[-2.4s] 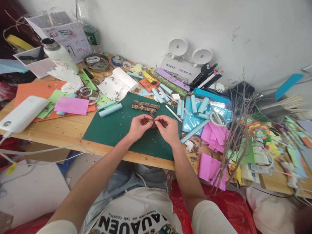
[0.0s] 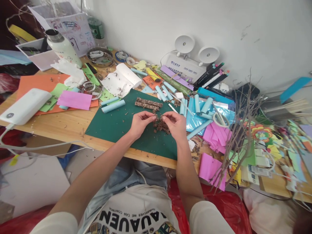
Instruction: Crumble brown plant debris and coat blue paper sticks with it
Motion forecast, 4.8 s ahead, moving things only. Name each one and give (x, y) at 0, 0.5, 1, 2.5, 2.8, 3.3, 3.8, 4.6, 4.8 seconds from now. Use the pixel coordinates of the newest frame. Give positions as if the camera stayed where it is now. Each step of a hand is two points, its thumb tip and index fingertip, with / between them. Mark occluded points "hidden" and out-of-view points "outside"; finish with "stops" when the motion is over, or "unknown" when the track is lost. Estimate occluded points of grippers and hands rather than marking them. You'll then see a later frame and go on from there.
left hand: (156, 117)/(154, 117) (154, 116)/(151, 115) (154, 122)/(159, 118) (155, 131)/(159, 113) (160, 128)/(164, 112) (153, 112)/(156, 110) (170, 113)/(169, 112) (159, 126)/(163, 119) (157, 122)/(157, 114)
right hand: (163, 117)/(161, 116) (164, 117)/(163, 115) (171, 120)/(165, 118) (172, 120)/(168, 117) (175, 120)/(171, 117) (164, 113)/(160, 113) (172, 112)/(171, 112) (176, 124)/(171, 121) (179, 126)/(174, 124)

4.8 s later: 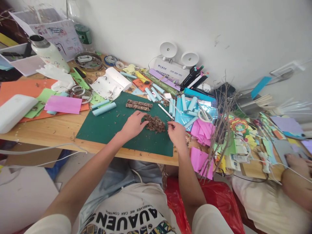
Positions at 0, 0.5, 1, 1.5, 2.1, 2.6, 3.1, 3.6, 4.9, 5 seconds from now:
left hand: (148, 122)/(149, 115) (155, 124)/(158, 120) (154, 118)/(155, 118) (154, 115)/(154, 117) (154, 119)/(153, 118) (156, 116)/(154, 116) (147, 120)/(149, 119) (146, 117)/(150, 117) (150, 119)/(152, 119) (152, 119)/(153, 118)
right hand: (169, 125)/(165, 123) (163, 123)/(159, 120) (162, 119)/(160, 118) (161, 117)/(161, 115) (157, 121)/(157, 115) (157, 119)/(155, 117) (154, 122)/(150, 119) (157, 123)/(153, 122) (156, 121)/(154, 118) (155, 121)/(152, 118)

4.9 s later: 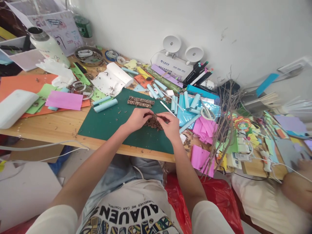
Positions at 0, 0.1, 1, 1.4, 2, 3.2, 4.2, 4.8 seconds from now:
left hand: (152, 116)/(154, 116) (154, 116)/(155, 115) (149, 120)/(152, 121) (151, 121)/(155, 119) (159, 119)/(161, 117) (157, 118)/(158, 119) (154, 124)/(155, 121) (156, 119)/(157, 120)
right hand: (158, 118)/(156, 115) (157, 118)/(154, 115) (164, 121)/(160, 119) (156, 123)/(154, 120) (161, 119)/(160, 117) (160, 119)/(159, 117) (158, 124)/(157, 124) (157, 122)/(158, 122)

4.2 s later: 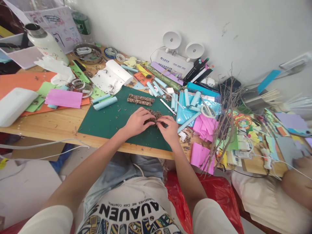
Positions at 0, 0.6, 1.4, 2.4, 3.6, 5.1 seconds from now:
left hand: (154, 122)/(155, 119) (156, 117)/(156, 118) (156, 117)/(157, 117) (155, 116)/(157, 120) (153, 117)/(153, 120) (157, 112)/(158, 113)
right hand: (158, 122)/(156, 122) (157, 120)/(157, 119) (160, 119)/(162, 112) (159, 118)/(155, 116) (160, 116)/(157, 117) (163, 113)/(163, 112)

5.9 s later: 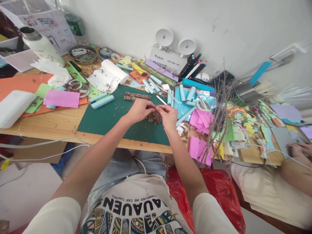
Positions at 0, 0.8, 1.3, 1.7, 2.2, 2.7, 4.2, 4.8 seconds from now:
left hand: (155, 110)/(156, 109) (143, 113)/(147, 113) (150, 111)/(151, 112) (147, 117)/(149, 111) (150, 112)/(151, 112) (150, 115)/(152, 109) (149, 113)/(152, 112) (149, 113)/(150, 113)
right hand: (156, 106)/(156, 106) (158, 111)/(153, 109) (153, 110)/(152, 109) (151, 118)/(148, 114) (154, 112)/(152, 107) (155, 111)/(153, 107) (157, 114)/(156, 111) (157, 114)/(154, 113)

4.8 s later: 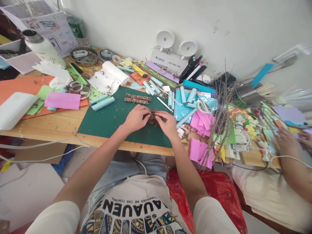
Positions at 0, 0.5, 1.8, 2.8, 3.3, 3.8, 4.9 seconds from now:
left hand: (150, 115)/(152, 115) (149, 119)/(153, 116) (152, 116)/(153, 118) (154, 119)/(153, 115) (154, 116)/(158, 113) (153, 118)/(156, 115) (150, 114)/(153, 110)
right hand: (158, 116)/(155, 115) (160, 118)/(156, 115) (154, 117)/(154, 116) (157, 121)/(155, 117) (162, 115)/(161, 113) (158, 117)/(156, 114) (161, 115)/(158, 112)

